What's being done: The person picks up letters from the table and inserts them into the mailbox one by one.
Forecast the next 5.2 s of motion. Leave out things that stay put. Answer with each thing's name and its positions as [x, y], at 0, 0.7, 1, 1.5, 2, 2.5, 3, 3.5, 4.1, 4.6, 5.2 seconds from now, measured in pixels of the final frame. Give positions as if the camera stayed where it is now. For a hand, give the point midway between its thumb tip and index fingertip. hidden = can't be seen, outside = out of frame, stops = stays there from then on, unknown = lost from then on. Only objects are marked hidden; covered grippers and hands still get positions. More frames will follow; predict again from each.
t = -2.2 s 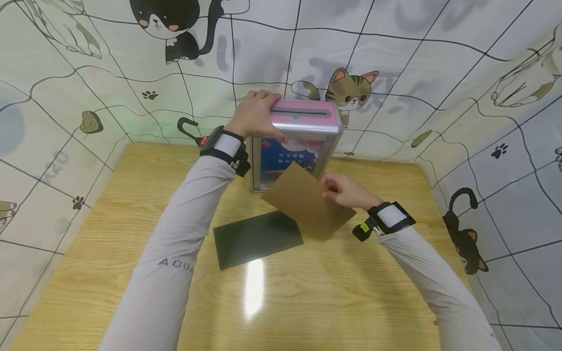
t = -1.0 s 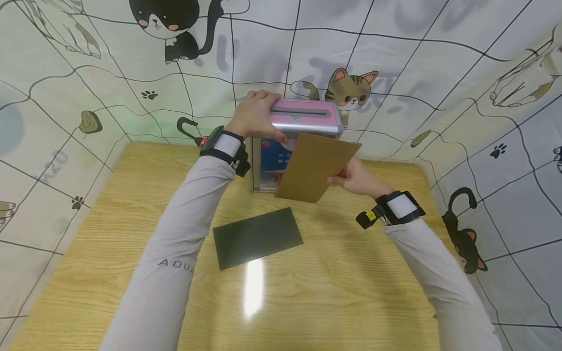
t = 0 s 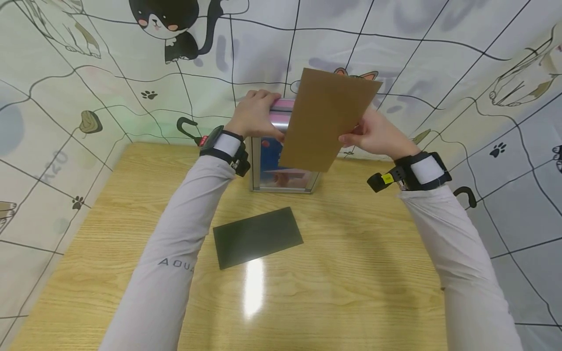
brown envelope: [324, 120] [332, 79] [335, 63] [332, 43] [321, 59] [306, 93] hidden hidden hidden hidden hidden
left hand: [287, 117] [287, 115] [287, 116] [286, 118] [285, 119] [284, 120] [286, 117] [287, 118] [286, 117] [275, 148] [267, 217]
right hand: [340, 124] [347, 91] [350, 79] [346, 62] [336, 72] [325, 91] [330, 90] [317, 122] stops

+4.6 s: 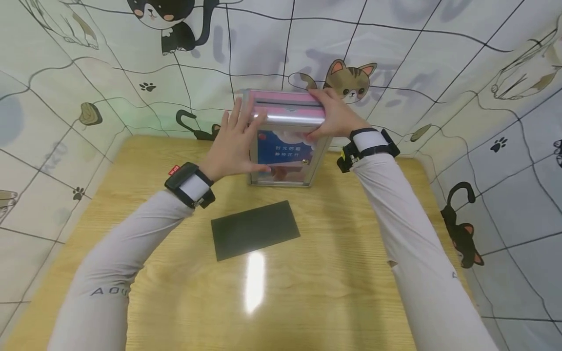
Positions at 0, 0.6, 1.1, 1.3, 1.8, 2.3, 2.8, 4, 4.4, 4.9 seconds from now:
dark green envelope: [256, 230] [256, 230] [256, 230] [256, 230] [256, 229] [256, 229] [253, 229] [256, 225] [261, 218] [273, 202]
left hand: [271, 141] [264, 209] unknown

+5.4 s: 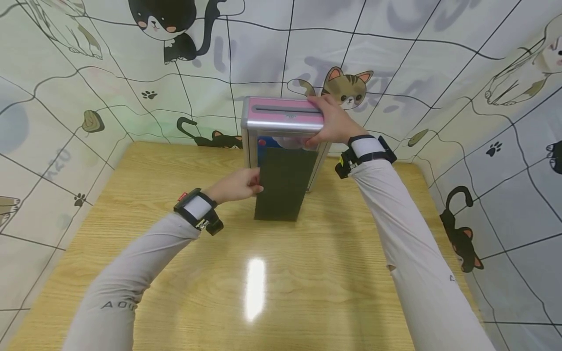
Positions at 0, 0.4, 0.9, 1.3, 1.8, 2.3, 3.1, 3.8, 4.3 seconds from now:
dark green envelope: [283, 184] [282, 178] [281, 125] [282, 84] [268, 44] [274, 47] [284, 89] [297, 99] hidden
left hand: [264, 188] [262, 183] [263, 135] [261, 95] [250, 60] [256, 62] [265, 86] [267, 86] [269, 95]

